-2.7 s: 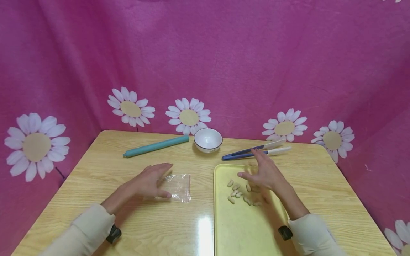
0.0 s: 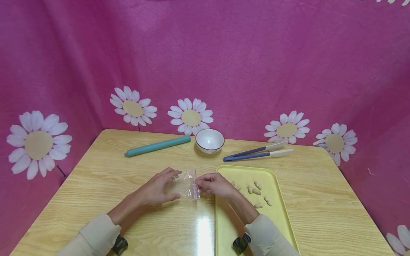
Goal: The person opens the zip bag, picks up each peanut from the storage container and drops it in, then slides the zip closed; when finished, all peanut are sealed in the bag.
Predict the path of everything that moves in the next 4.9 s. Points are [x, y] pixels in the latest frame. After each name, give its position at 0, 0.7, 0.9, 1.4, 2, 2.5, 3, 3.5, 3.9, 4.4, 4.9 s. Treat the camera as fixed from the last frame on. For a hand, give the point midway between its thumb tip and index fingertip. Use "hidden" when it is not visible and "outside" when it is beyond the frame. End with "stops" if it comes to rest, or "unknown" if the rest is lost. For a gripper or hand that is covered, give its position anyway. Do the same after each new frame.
clear plastic zip bag: [179, 185] [181, 190] [183, 191] [186, 192] [186, 191] [188, 192] [188, 192] [188, 190] stops
left hand: [186, 181] [192, 174] [195, 176] [195, 182] [193, 183] [195, 178] [194, 183] [195, 189] [197, 189] [200, 185] [200, 185]
right hand: [199, 180] [200, 182] [200, 183] [198, 182] [200, 182] [200, 180] [198, 184] [200, 185] [201, 185] [201, 185] [206, 185]

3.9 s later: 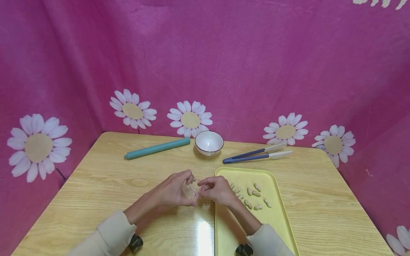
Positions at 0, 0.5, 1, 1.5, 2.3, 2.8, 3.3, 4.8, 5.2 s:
peanut in shell: [232, 186] [232, 186] hidden hidden [230, 188] [223, 181] [204, 183] hidden hidden
right hand: [201, 187] [201, 187] [206, 187] [229, 178] [231, 182] [226, 177] [210, 178] [235, 180] [239, 185]

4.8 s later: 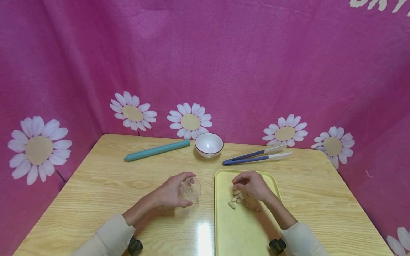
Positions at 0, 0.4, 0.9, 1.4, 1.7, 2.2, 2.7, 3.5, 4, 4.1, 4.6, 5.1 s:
peanut in shell: [236, 192] [237, 192] [237, 192] [229, 186] [219, 183] [200, 186] hidden hidden hidden hidden hidden hidden
peanut in shell: [248, 192] [248, 192] [248, 192] [248, 192] [248, 192] [248, 192] [248, 192] [248, 192] [247, 191] [247, 191] [246, 190] [237, 182]
right hand: [235, 182] [239, 187] [240, 188] [234, 183] [224, 181] [205, 182] [207, 182] [240, 180] [248, 186] [248, 187] [247, 186] [238, 179]

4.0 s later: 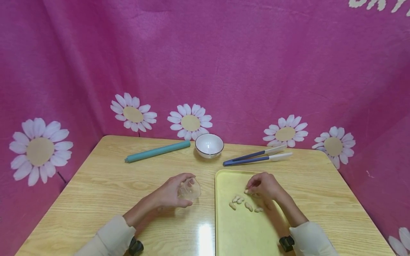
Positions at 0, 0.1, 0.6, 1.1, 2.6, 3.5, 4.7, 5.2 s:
peanut in shell: [247, 191] [247, 191] [247, 191] [237, 183] hidden hidden hidden hidden
peanut in shell: [257, 189] [257, 189] [257, 189] [257, 189] [257, 189] [257, 189] [243, 179] [211, 182]
right hand: [248, 186] [249, 187] [248, 187] [239, 180] [211, 183] [252, 176] [243, 176] [214, 178]

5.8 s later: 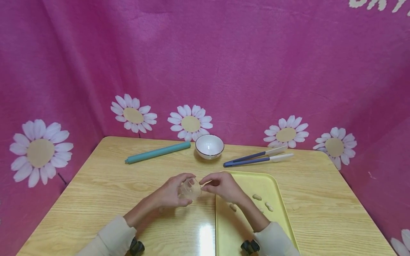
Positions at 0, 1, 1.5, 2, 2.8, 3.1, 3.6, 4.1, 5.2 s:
peanut in shell: [257, 197] [257, 197] [256, 197] [254, 194] [225, 185] [209, 185] [194, 187] hidden hidden
right hand: [204, 184] [251, 188] [256, 193] [256, 191] [228, 182] [213, 182] [199, 185] [215, 184] [237, 195]

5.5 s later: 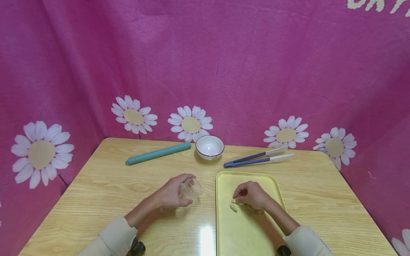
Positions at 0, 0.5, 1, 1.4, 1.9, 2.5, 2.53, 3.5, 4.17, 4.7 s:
peanut in shell: [234, 201] [234, 196] [221, 186] [203, 186] hidden hidden hidden hidden hidden hidden
peanut in shell: [241, 203] [241, 203] [241, 203] [241, 203] [241, 203] [241, 203] [241, 203] [241, 204] [235, 194] [213, 186]
right hand: [237, 196] [236, 192] [223, 183] [208, 184] [205, 184] [228, 187] [229, 187] [242, 198] [238, 189] [217, 182]

